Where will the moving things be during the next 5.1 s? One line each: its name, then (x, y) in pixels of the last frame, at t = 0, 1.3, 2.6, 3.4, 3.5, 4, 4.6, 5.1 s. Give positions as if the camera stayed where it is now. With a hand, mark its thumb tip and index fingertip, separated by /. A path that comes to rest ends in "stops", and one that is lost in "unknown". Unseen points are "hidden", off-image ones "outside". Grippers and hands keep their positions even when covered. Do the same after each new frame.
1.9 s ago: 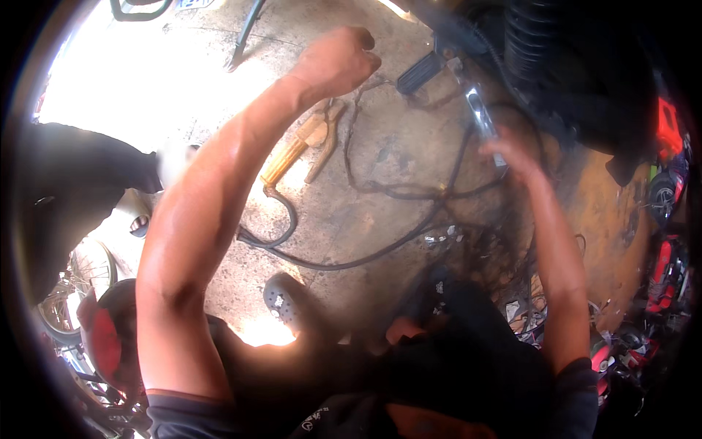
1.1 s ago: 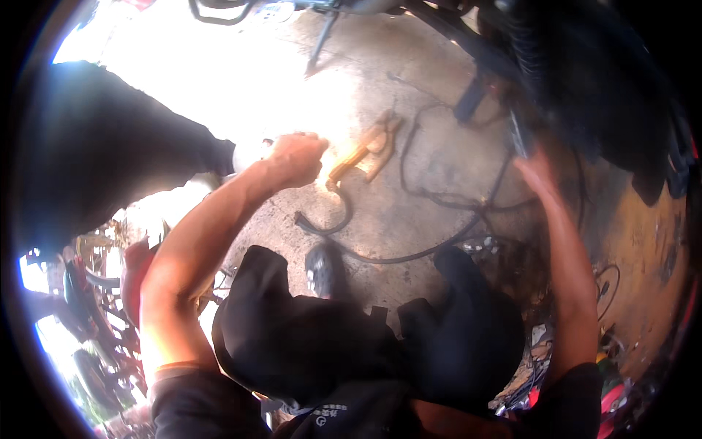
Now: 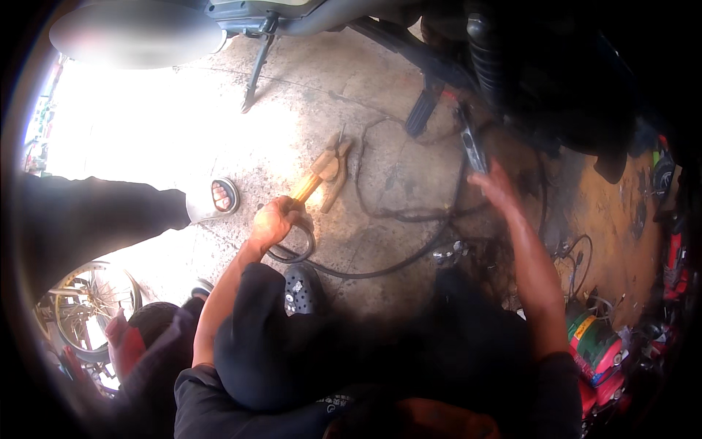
silver locking pliers: (473, 148) (482, 159) (473, 160) (484, 148) (483, 144) (483, 143) (487, 144) (493, 142)
worn dark welding ground cable: (359, 195) (359, 195) (358, 213) (373, 244) (374, 244) (372, 240) (373, 241) (375, 247)
left hand: (295, 214)/(293, 204) (326, 192)/(324, 182) (386, 146)/(387, 134) (425, 132)/(422, 127) (424, 131)/(422, 127) (416, 121)/(418, 121) (417, 122)/(417, 121) (426, 126)/(424, 125)
right hand: (473, 174)/(480, 160) (484, 188)/(491, 175) (482, 184)/(487, 153) (490, 173)/(494, 151) (488, 170)/(490, 147) (491, 166)/(495, 138) (492, 161)/(487, 150) (498, 158)/(496, 147)

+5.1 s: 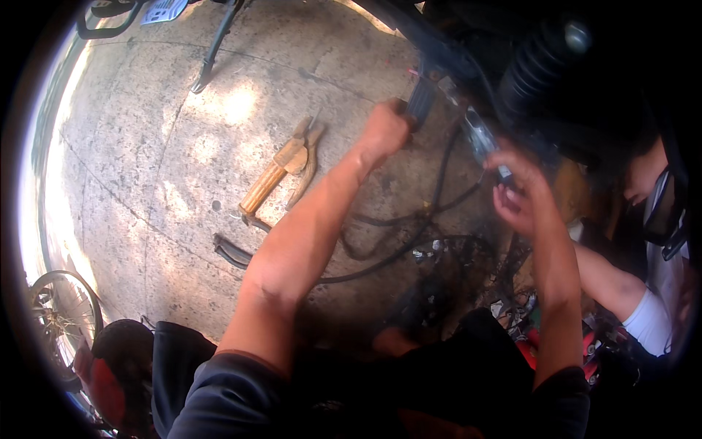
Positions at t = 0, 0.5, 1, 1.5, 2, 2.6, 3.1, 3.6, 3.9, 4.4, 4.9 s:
yellow welding electrode holder: (280, 168) (280, 168) (280, 168) (280, 168) (296, 166) (297, 157) (290, 145) (373, 133) (384, 134) (368, 129) (384, 138)
worn dark welding ground cable: (348, 248) (342, 244) (344, 237) (349, 239) (346, 217) (345, 210) stops
left hand: (414, 116)/(411, 114) (410, 114)/(407, 112) (410, 111)/(407, 114) (411, 113)/(409, 114) (280, 194)/(288, 165) (288, 196)/(286, 185) (309, 180)/(303, 154) (357, 155)/(336, 119) (361, 150)/(340, 115) (357, 143)/(341, 130) (358, 158)/(338, 120)
right hand: (490, 159)/(485, 145) (489, 171)/(484, 162) (490, 153)/(485, 143) (431, 146)/(425, 137) (422, 122)/(420, 120) (429, 122)/(422, 123) (428, 123)/(419, 122) (425, 121)/(414, 119) (422, 121)/(411, 119) (420, 124)/(414, 123) (419, 126)/(413, 124)

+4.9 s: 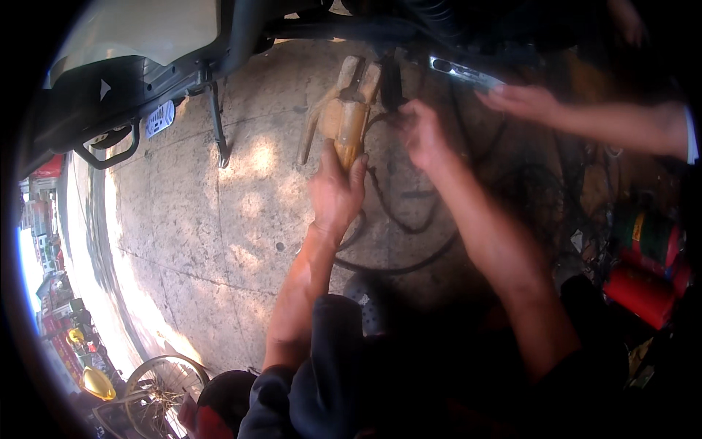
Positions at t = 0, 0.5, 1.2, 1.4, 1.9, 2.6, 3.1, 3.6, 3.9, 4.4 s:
yellow welding electrode holder: (349, 127) (348, 127) (348, 120) (354, 120) (339, 123) (340, 129) (351, 123) (334, 134) (348, 128) (348, 126)
left hand: (365, 155)/(334, 134) (363, 152)/(331, 132) (365, 146)/(335, 127) (369, 147)/(339, 127) (355, 141)/(349, 140) (357, 147)/(351, 140) (366, 144)/(350, 133) (349, 157)/(340, 148) (362, 154)/(334, 134) (361, 152)/(332, 131)

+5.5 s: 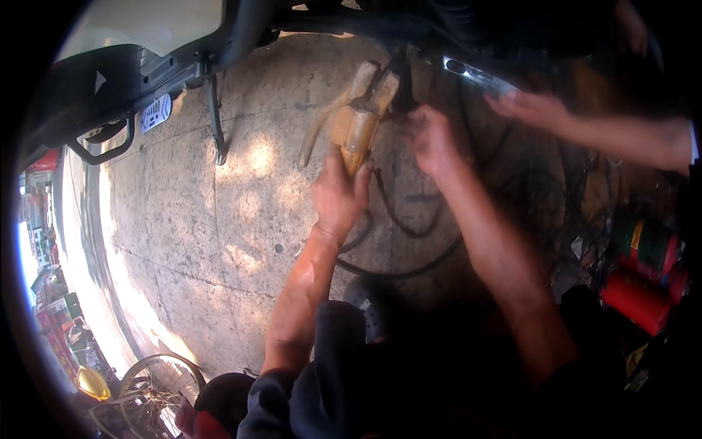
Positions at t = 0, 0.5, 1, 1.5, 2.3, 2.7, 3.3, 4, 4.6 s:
yellow welding electrode holder: (360, 130) (358, 123) (354, 125) (355, 126) (341, 121) (350, 116) (347, 126) (369, 129) (373, 125)
left hand: (369, 158)/(336, 133) (370, 154)/(339, 131) (368, 159)/(334, 135) (370, 153)/(337, 131) (363, 145)/(336, 129) (370, 147)/(347, 129) (359, 132)/(361, 136) (363, 152)/(352, 123) (372, 154)/(350, 124)

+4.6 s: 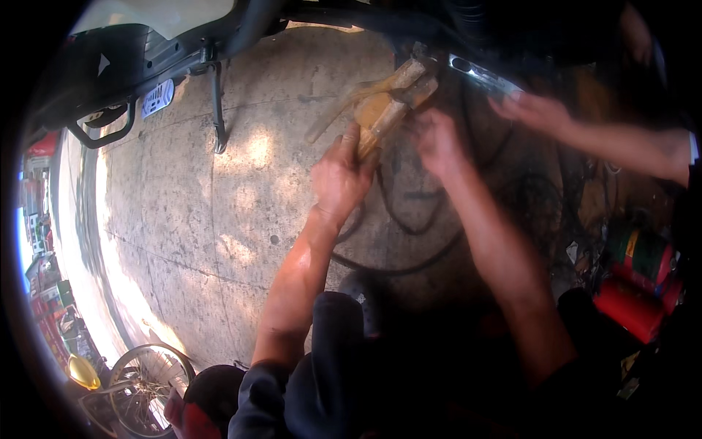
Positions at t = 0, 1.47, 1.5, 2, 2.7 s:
yellow welding electrode holder: (378, 121) (355, 125) (356, 125) (365, 114) (363, 118)
left hand: (376, 149)/(356, 119) (369, 138)/(369, 137) (371, 140)/(368, 137) (377, 142)/(355, 122) (379, 141)/(372, 133)

